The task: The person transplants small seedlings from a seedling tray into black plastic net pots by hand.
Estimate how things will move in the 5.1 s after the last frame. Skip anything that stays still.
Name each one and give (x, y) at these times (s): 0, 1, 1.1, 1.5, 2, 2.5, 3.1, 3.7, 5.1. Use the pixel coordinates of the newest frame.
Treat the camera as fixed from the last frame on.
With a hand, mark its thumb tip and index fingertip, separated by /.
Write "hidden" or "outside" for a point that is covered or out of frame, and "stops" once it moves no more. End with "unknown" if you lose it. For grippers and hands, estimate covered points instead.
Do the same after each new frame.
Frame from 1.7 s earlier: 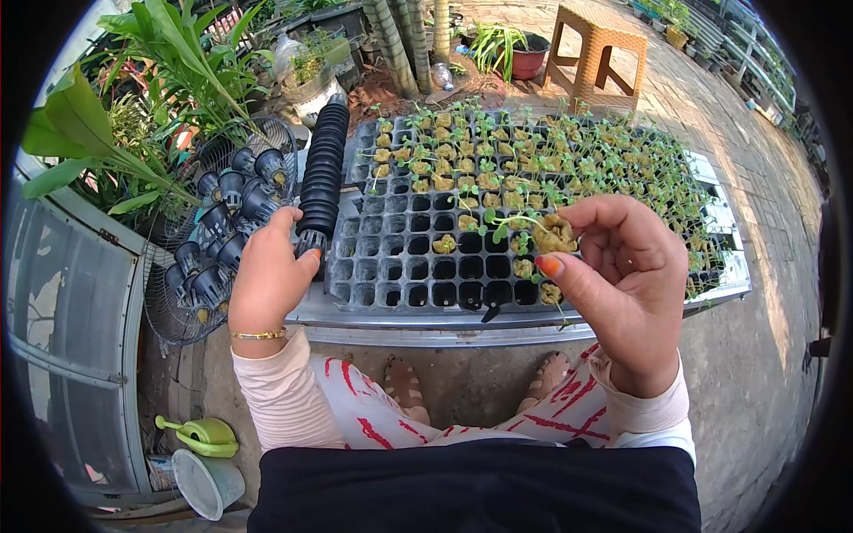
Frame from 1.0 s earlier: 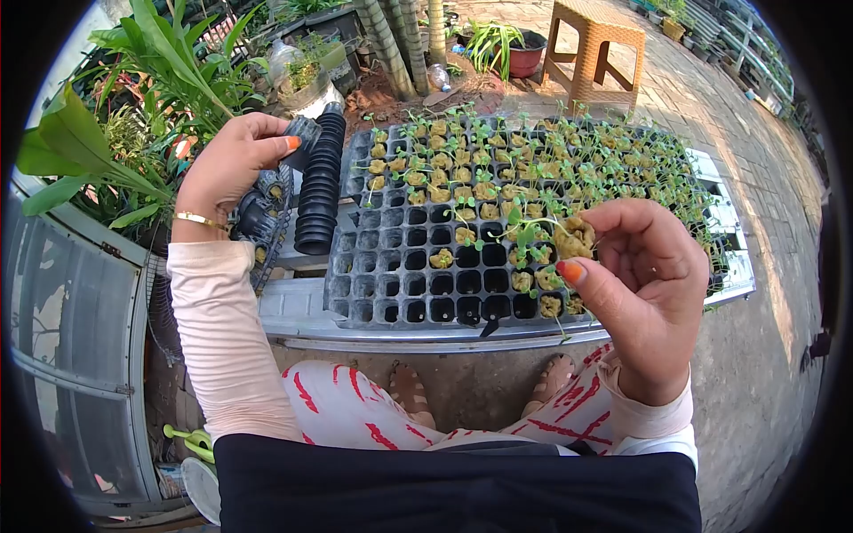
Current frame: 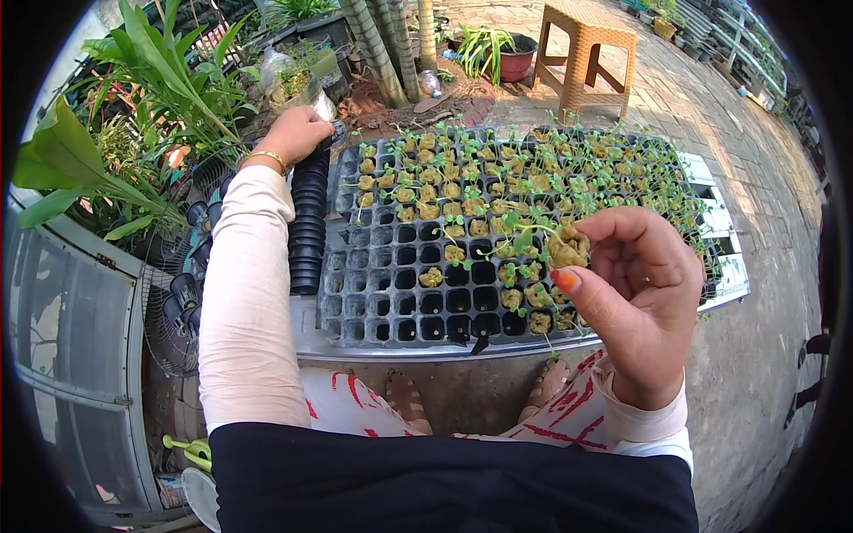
black plastic net pot: (324, 135) (408, 309) (407, 309) (412, 303) (405, 306) (427, 317) (447, 305) (424, 310) (438, 303)
seedling in rockwool plug: (568, 247) (538, 295) (535, 295) (526, 300) (509, 311) (498, 316) (510, 303) (483, 307) (497, 311)
left hand: (329, 128)/(319, 131) (399, 348)/(396, 261) (400, 348)/(397, 261) (405, 341)/(401, 259) (410, 340)/(398, 256) (431, 353)/(429, 284) (448, 338)/(446, 269) (429, 343)/(415, 270) (440, 339)/(423, 253)
right hand: (559, 276)/(584, 235) (540, 316)/(552, 293) (536, 315)/(548, 293) (527, 314)/(540, 302) (519, 326)/(520, 303) (504, 336)/(505, 302) (507, 326)/(511, 287) (488, 330)/(485, 293) (515, 321)/(507, 303)

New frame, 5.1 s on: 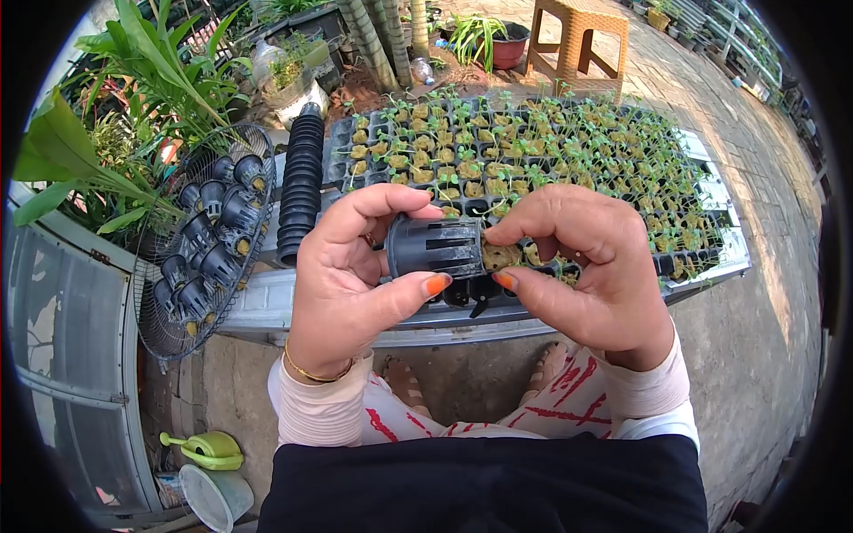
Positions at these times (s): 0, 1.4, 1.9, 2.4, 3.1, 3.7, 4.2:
black plastic net pot: (435, 249) (438, 230) (466, 263) (533, 225) (512, 284) (518, 290) (517, 266)
seedling in rockwool plug: (498, 255) (494, 236) (482, 233) (467, 229) (475, 253) (494, 264) (468, 236)
left hand: (438, 288)/(417, 197) (443, 278)/(388, 161) (463, 291)/(449, 226) (483, 317)/(439, 180) (450, 287)/(458, 225) (446, 272)/(472, 223) (432, 239)/(489, 204)
right hand: (518, 267)/(508, 245) (507, 271)/(494, 210) (490, 290)/(471, 207) (502, 291)/(537, 175) (487, 298)/(523, 219) (493, 299)/(534, 222) (494, 276)/(523, 207)

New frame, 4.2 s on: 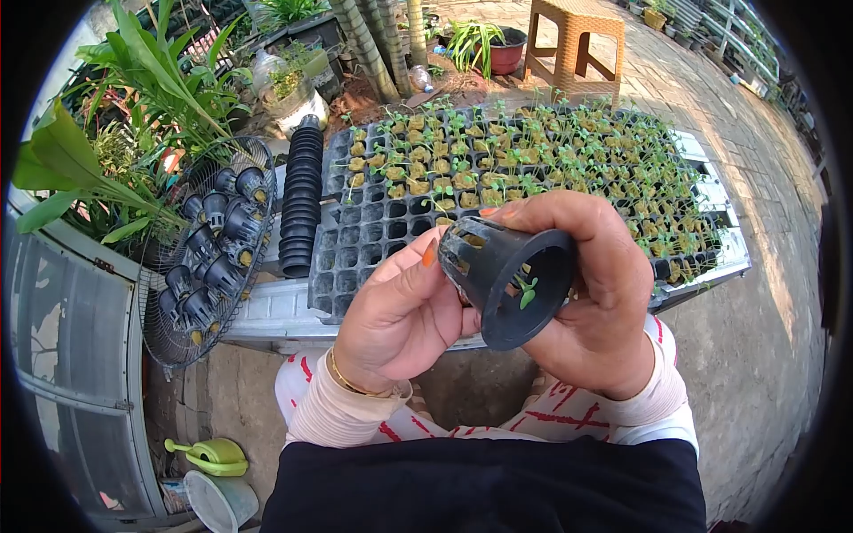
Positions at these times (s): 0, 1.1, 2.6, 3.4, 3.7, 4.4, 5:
black plastic net pot: (505, 277) (457, 235) (407, 214) (409, 215) (441, 253) (329, 207) (138, 321)
seedling in rockwool plug: (457, 249) (474, 296) (462, 248) (466, 237) (436, 227) (338, 211) hidden
left hand: (423, 254)/(480, 216) (432, 275)/(464, 207) (382, 240)/(437, 209) (437, 250)/(419, 199) (443, 258)/(414, 196) (355, 258)/(300, 191) (147, 317)/(124, 327)
right hand: (483, 288)/(508, 222) (501, 275)/(502, 184) (496, 273)/(481, 248) (496, 273)/(487, 237) (470, 311)/(466, 200) (434, 311)/(474, 180) (436, 283)/(464, 156)

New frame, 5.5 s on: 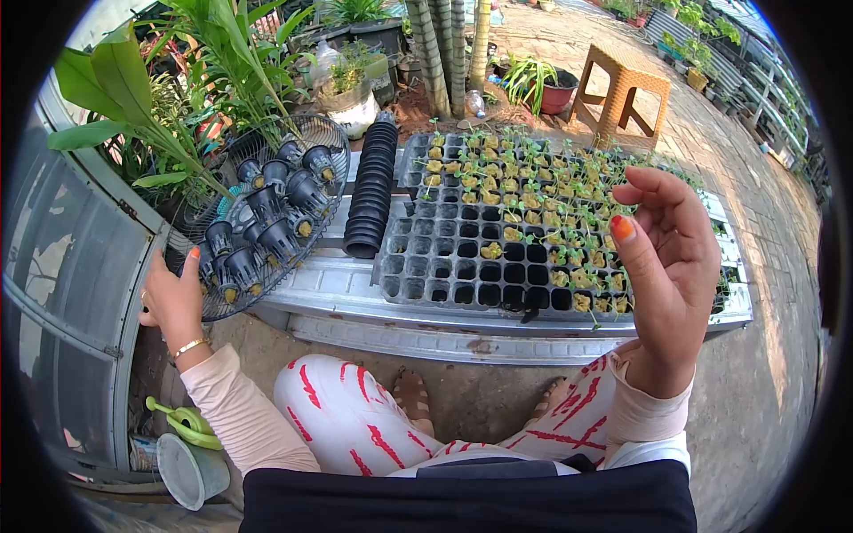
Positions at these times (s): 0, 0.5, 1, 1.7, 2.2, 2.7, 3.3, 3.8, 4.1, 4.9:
black plastic net pot: (175, 261) (190, 275) stops
thin wooden stick: hidden (656, 218) (624, 211) (608, 229) (607, 248) (608, 258) (605, 264) hidden hidden hidden
left hand: (194, 256)/(160, 255) (369, 244)/(354, 202) (473, 255)/(474, 219) (514, 302)/(525, 269) (542, 308)/(554, 268) (536, 290)/(550, 270) (536, 288)/(548, 265) (531, 295)/(547, 270) (531, 298)/(545, 273) (539, 297)/(549, 270)
right hand: (612, 224)/(630, 172) (711, 242)/(664, 193) (658, 222)/(651, 221) (622, 246)/(626, 255) (611, 252)/(616, 261) (637, 244)/(627, 263) (628, 261)/(625, 272) (584, 264)/(591, 268) (579, 273)/(582, 275) (594, 276)/(599, 276)

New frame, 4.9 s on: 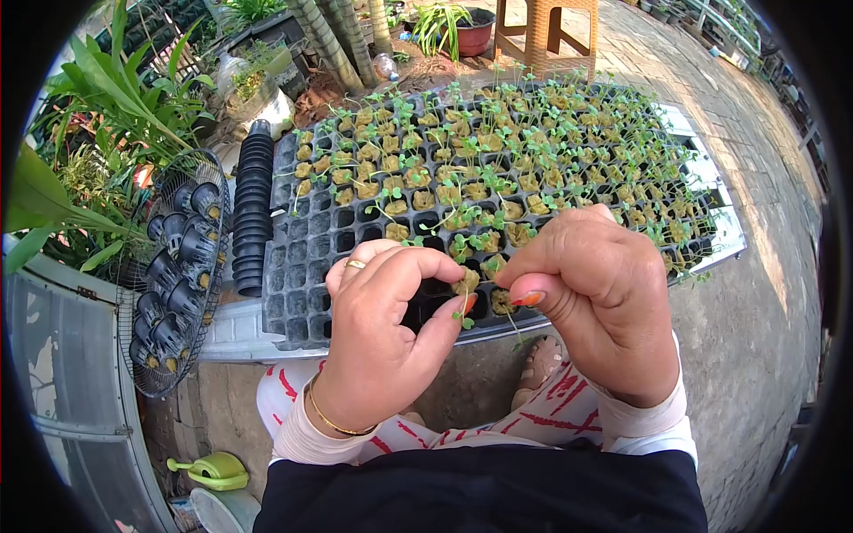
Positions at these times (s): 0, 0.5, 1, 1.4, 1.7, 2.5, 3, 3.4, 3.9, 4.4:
seedling in rockwool plug: (465, 282) (420, 276) (429, 292) (461, 246) (465, 231) (477, 230) (478, 228) (442, 275) (454, 284) (445, 295)
black plastic net pot: (248, 288) (248, 288) (248, 288) (248, 288) (250, 291) (253, 290) (244, 312) (242, 352) (321, 330) (331, 322)
left hand: (450, 307)/(451, 274) (408, 297)/(375, 217) (415, 326)/(383, 227) (222, 301)/(214, 275) (248, 293)/(234, 276) (230, 291)/(226, 273) (221, 312)/(225, 288) (231, 335)/(217, 315) (324, 317)/(302, 283) (331, 307)/(312, 276)
right hand: (501, 291)/(516, 279) (612, 259)/(563, 253) (444, 320)/(433, 291) (470, 279)/(465, 242) (468, 268)/(471, 229) (486, 269)/(489, 226) (481, 270)/(485, 223) (460, 297)/(452, 264) (473, 307)/(463, 282) (474, 306)/(455, 288)

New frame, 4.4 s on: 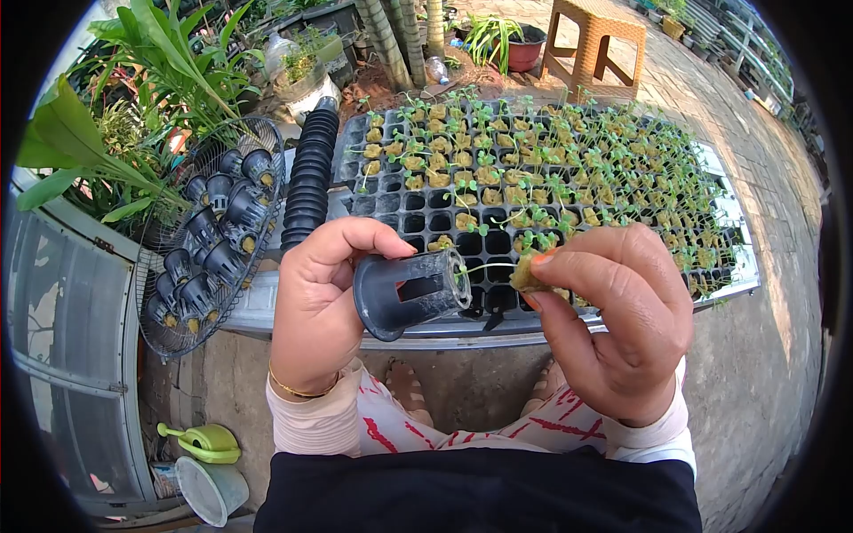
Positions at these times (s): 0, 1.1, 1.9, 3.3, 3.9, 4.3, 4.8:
seedling in rockwool plug: (529, 274) (512, 269) (516, 252) (519, 256) (528, 253) (523, 260) (522, 259)
black plastic net pot: (409, 292) (451, 316) (436, 251) (451, 248) (463, 253) (457, 254) (453, 252)
left hand: (408, 279)/(399, 244) (416, 308)/(459, 228) (387, 230)/(435, 200) (401, 243)/(439, 182) (449, 263)/(447, 184) (436, 257)/(447, 196) (439, 260)/(440, 186)
right hand: (548, 289)/(550, 265) (533, 291)/(523, 257) (525, 273)/(524, 247) (526, 280)/(527, 248) (529, 278)/(533, 256) (530, 289)/(533, 255) (529, 287)/(523, 254)

